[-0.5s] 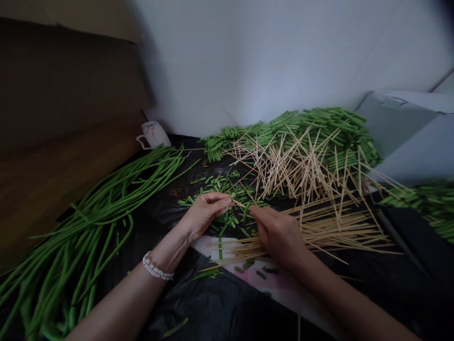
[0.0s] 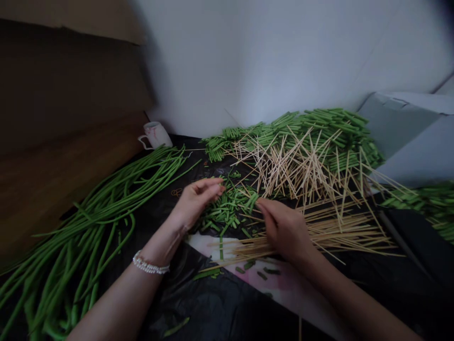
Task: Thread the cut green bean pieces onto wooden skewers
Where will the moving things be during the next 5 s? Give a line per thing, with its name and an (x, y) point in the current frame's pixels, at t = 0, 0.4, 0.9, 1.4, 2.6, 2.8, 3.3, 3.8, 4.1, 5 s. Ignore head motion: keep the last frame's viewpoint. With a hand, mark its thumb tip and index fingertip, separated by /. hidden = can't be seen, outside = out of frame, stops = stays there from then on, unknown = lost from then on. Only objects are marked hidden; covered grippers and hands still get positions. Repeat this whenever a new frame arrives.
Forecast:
cut green bean piece: hidden hidden hidden hidden hidden hidden (217, 184) (229, 192) stops
left hand: (221, 189)/(222, 184) (213, 190)/(211, 192) (213, 195)/(213, 197) (227, 200)/(228, 191) (206, 201)/(208, 200) (204, 201)/(207, 197) (216, 190)/(217, 188) (230, 201)/(229, 195) stops

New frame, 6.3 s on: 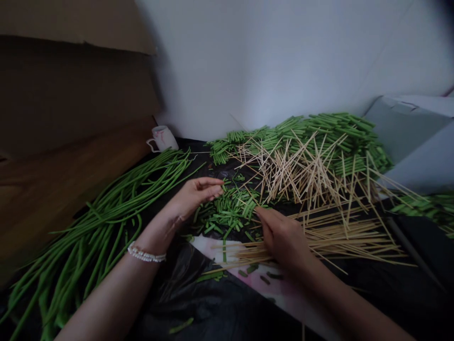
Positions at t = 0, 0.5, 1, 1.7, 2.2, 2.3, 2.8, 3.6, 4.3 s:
cut green bean piece: hidden hidden (229, 191) (231, 199) (232, 200) (233, 201) (235, 203) hidden hidden
left hand: (224, 190)/(225, 185) (227, 184)/(227, 184) (231, 189)/(227, 187) (232, 201)/(231, 199) (233, 203)/(232, 201) (234, 204)/(232, 201) (236, 204)/(235, 204) (205, 190)/(204, 192) (207, 197)/(208, 195)

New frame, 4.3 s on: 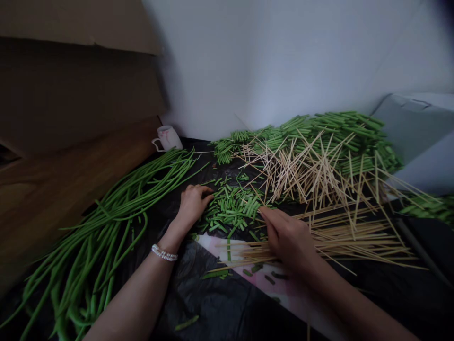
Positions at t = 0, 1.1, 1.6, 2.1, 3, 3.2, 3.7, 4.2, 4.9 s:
cut green bean piece: hidden hidden hidden hidden hidden (220, 193) (235, 196) (238, 199) (239, 208)
left hand: (211, 196)/(212, 194) (239, 202)/(240, 197) (240, 205)/(241, 202) (239, 206)/(236, 202) (221, 197)/(223, 196) (220, 194)/(221, 192) (237, 199)/(237, 196) (238, 203)/(238, 199) (241, 208)/(239, 205)
right hand: (268, 218)/(258, 211) (267, 219)/(256, 212) (268, 222)/(255, 217) (266, 223)/(253, 219) (268, 219)/(257, 212) (268, 219)/(257, 212) (266, 219)/(256, 212) (265, 221)/(255, 215) (264, 223)/(253, 220)

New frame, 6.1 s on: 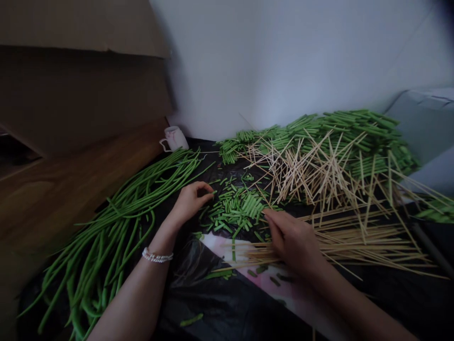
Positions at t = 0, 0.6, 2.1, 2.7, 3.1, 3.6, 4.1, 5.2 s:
wooden skewer with green bean pieces: (260, 209) (259, 210) (256, 216) (256, 207) (253, 199) (307, 124) hidden hidden
black smartphone: (439, 249) (439, 249) (439, 249) (439, 249) (439, 249) (439, 249) (439, 249) outside
cut green bean piece: (215, 194) (234, 198) (238, 207) hidden hidden hidden hidden hidden
left hand: (216, 197)/(214, 194) (235, 198)/(236, 192) (240, 208)/(238, 205) (237, 201)/(238, 196) (231, 192)/(229, 195) (228, 185)/(230, 185) (231, 189)/(233, 190) (228, 184)/(228, 182)
right hand: (271, 220)/(260, 212) (270, 221)/(259, 216) (268, 225)/(258, 228) (269, 218)/(258, 216) (276, 214)/(264, 212) (327, 166)/(317, 171) (338, 155)/(336, 166) outside

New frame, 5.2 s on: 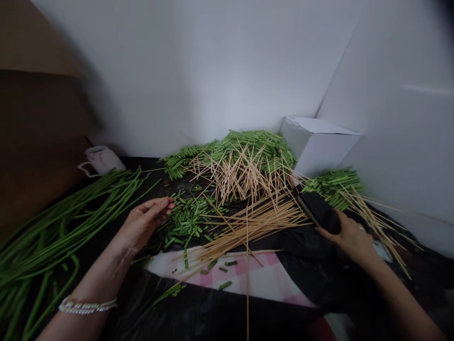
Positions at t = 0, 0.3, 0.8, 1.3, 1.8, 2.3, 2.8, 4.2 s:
black smartphone: (318, 211) (329, 206) (250, 202) (229, 217) (232, 224) (229, 222) (229, 222) (225, 219)
left hand: (170, 202)/(172, 200) (179, 199)/(182, 197) (225, 210)/(253, 203) (208, 202)/(238, 202) (215, 204)/(239, 206) (212, 204)/(237, 207) (212, 204)/(237, 206) (206, 203)/(231, 203)
right hand: (319, 225)/(333, 210) (328, 218)/(353, 197) (252, 224)/(269, 190) (235, 246)/(242, 204) (234, 225)/(234, 191) (237, 219)/(236, 200) (230, 225)/(235, 200) (231, 256)/(244, 213)

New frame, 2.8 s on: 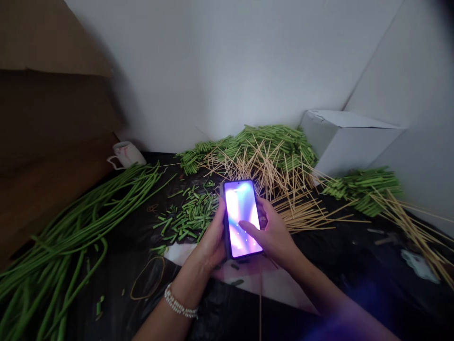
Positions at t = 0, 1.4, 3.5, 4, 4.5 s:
black smartphone: (243, 219) (239, 216) (358, 221) (363, 225) (365, 227)
right hand: (244, 222)/(249, 197) (244, 253)/(259, 211) (355, 241)/(378, 222) (362, 242)/(379, 228) (359, 242)/(383, 232)

